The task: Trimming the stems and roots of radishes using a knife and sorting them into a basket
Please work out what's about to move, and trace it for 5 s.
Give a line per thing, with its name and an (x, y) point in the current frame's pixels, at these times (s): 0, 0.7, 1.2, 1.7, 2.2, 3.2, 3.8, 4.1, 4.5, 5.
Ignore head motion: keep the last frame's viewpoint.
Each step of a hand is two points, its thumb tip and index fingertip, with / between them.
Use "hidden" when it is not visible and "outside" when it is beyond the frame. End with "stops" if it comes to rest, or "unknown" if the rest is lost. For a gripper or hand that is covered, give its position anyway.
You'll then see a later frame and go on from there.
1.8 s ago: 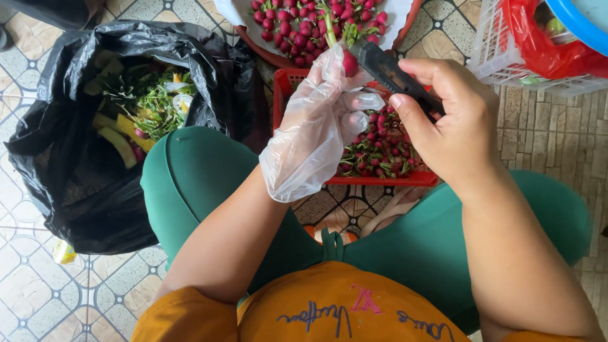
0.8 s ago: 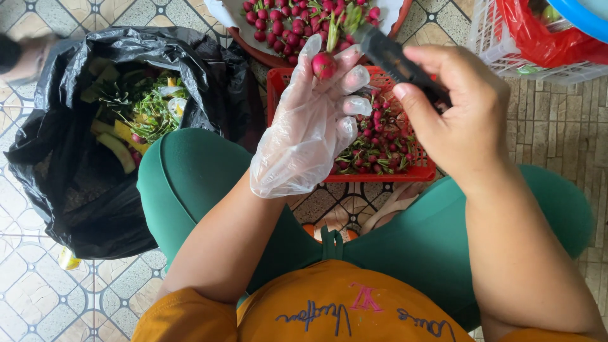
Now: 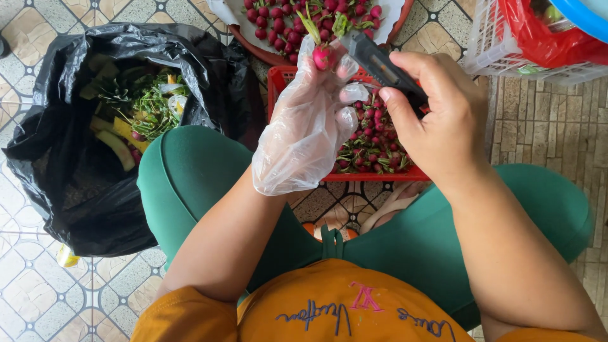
black utility knife: (382, 69) (379, 78) (382, 71) (379, 65) (380, 64) (376, 83) (388, 72) (378, 77) (388, 70) (384, 70)
red radish with stem: (323, 57) (331, 58) (328, 50) (330, 53) (336, 52) (331, 51) (331, 52) (330, 54) (331, 58) (328, 62)
left hand: (312, 58)/(342, 47) (324, 67)/(334, 47) (324, 60)/(331, 39) (315, 53)/(336, 46) (323, 49)/(344, 56) (325, 53)/(334, 53) (316, 53)/(339, 40) (319, 45)/(336, 65) (316, 51)/(335, 46) (316, 57)/(329, 49)
right hand: (390, 85)/(395, 60) (384, 90)/(388, 68) (390, 86)/(398, 63) (391, 84)/(395, 61) (393, 82)/(398, 59) (383, 91)/(388, 72) (391, 83)/(400, 61) (387, 86)/(392, 67) (391, 80)/(400, 59) (391, 80)/(396, 62)

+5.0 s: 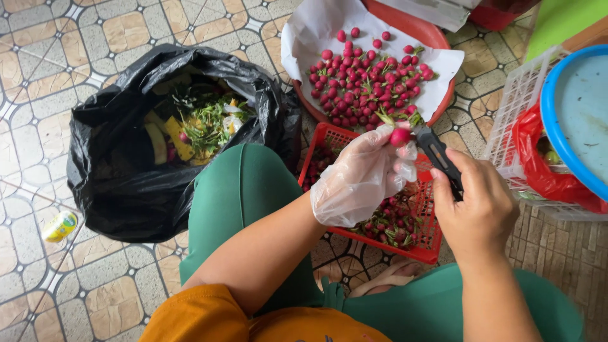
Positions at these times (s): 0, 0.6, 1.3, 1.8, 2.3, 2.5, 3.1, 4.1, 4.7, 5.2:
black utility knife: (438, 157) (465, 158) (249, 103) (380, 135) (476, 158) (501, 168) (499, 199) hidden hidden outside
red radish with stem: (400, 137) (409, 140) hidden hidden (421, 169) (428, 172) (449, 174) hidden hidden hidden
left hand: (392, 130)/(404, 128) (403, 136)/(420, 130) (385, 146)/(390, 156) (405, 163)/(405, 174) (428, 169)/(425, 161) (450, 168)/(436, 172) (457, 183)/(459, 159) (420, 163)/(412, 168) (415, 169)/(400, 174) (424, 179)/(416, 176)
right hand: (441, 165)/(450, 154) (460, 167)/(479, 152) (266, 136)/(248, 94) (286, 96)/(278, 86) (481, 182)/(485, 157) (503, 193)/(509, 167) (499, 217)/(503, 190) (431, 276)/(394, 273) unknown

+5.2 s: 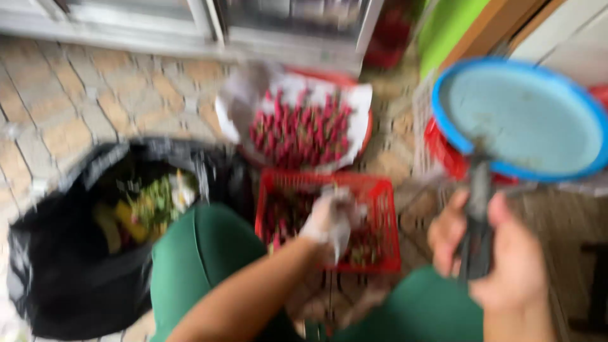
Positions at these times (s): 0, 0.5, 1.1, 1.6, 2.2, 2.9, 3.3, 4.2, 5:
black utility knife: (478, 219) (502, 205) (495, 243) (495, 241) (489, 225) (482, 186) (431, 174) (363, 209) (370, 194)
red radish with leafy top: hidden hidden hidden hidden hidden (350, 223) (325, 179) (315, 188) (324, 182)
left hand: (347, 203)/(340, 202) (313, 152)/(290, 151) (337, 221)/(334, 219) (313, 272)/(317, 264) (332, 269)/(333, 262) (356, 212)/(358, 214) (323, 176)/(327, 182) (330, 201)/(325, 177) (328, 199)/(331, 172)
right hand: (494, 205)/(457, 209) (520, 192)/(492, 191) (505, 220)/(510, 220) (511, 208)/(496, 199) (503, 206)/(487, 192) (497, 179)/(470, 179) (440, 171)/(418, 174) (363, 220)/(365, 197) (367, 204)/(376, 189)

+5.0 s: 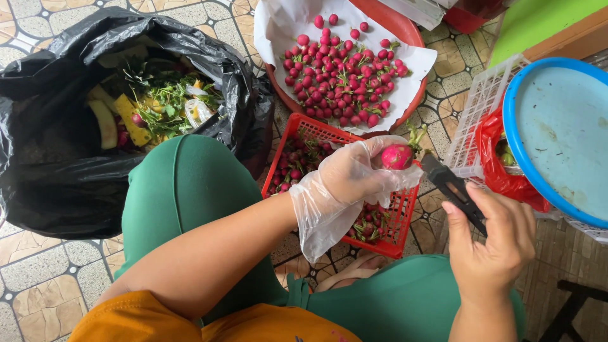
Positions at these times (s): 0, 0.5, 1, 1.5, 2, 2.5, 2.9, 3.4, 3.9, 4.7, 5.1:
black utility knife: (456, 192) (454, 187) (428, 188) (450, 184) (430, 186) (446, 181) (453, 184) (448, 186) (450, 190) (440, 189) (453, 192)
left hand: (398, 179)/(406, 146) (403, 184)/(415, 159) (406, 184)/(412, 159) (414, 182)/(410, 151) (404, 179)/(400, 161) (408, 178)/(406, 148) (405, 175)/(410, 149) (404, 179)/(420, 142) (387, 144)/(401, 151) (383, 150)/(411, 163) (379, 151)/(387, 172)
right hand: (447, 202)/(468, 190) (446, 197)/(467, 186) (440, 202)/(442, 191) (455, 198)/(465, 187) (444, 197)/(444, 189) (454, 196)/(462, 184) (454, 198)/(467, 185) (447, 199)/(466, 187) (444, 199)/(465, 186) (440, 200)/(457, 189) (444, 206)/(466, 188)

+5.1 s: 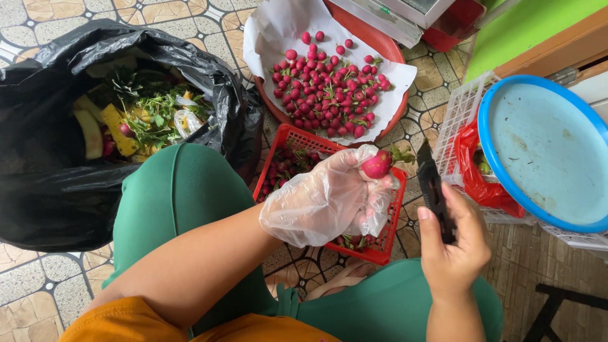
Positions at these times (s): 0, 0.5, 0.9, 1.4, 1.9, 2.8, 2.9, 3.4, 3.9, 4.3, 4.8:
black utility knife: (433, 194) (415, 204) (427, 204) (431, 210) (428, 204) (427, 211) (424, 210) (426, 209) (425, 205) (425, 209) (424, 210)
left hand: (364, 156)/(372, 176) (362, 153)/(379, 184) (382, 184)/(375, 189) (382, 184)/(396, 149) (387, 179)/(394, 147) (385, 186)/(395, 148) (385, 187)/(395, 153) (385, 181)/(394, 147) (384, 180)/(390, 134) (381, 160)/(390, 135) (384, 184)/(389, 133)
right hand: (425, 208)/(444, 190) (414, 218)/(419, 194) (427, 214)/(434, 193) (431, 219)/(433, 196) (432, 218)/(433, 194) (428, 219)/(430, 196) (425, 219)/(427, 197) (427, 218)/(431, 197) (426, 218)/(430, 196) stops

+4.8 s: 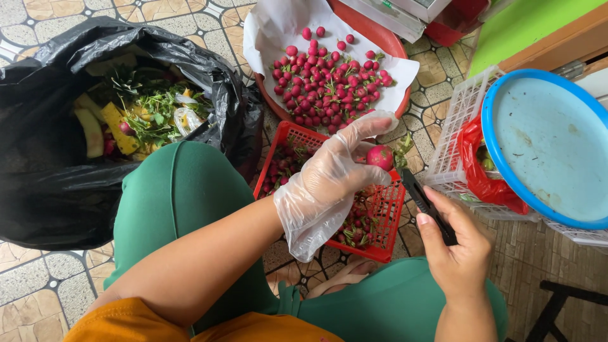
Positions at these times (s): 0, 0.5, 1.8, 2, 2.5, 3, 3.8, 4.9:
black utility knife: (426, 204) (426, 204) (426, 203) (426, 200) (425, 203) (433, 193) (196, 103) (70, 125)
red radish with leafy top: (380, 158) (380, 161) (379, 161) (378, 163) (378, 161) (381, 156) (44, 129) (51, 125)
left hand: (385, 178)/(391, 126) (385, 185)/(390, 122) (380, 174)/(397, 124) (378, 178)/(397, 126) (379, 175)/(399, 125) (379, 170)/(400, 117) (62, 140)/(28, 94) (60, 136)/(17, 95)
right hand: (424, 214)/(430, 192) (425, 211)/(431, 191) (426, 209)/(434, 191) (426, 209)/(435, 191) (425, 211)/(435, 193) (431, 200)/(441, 179) (206, 103)/(201, 96) (95, 139)/(82, 116)

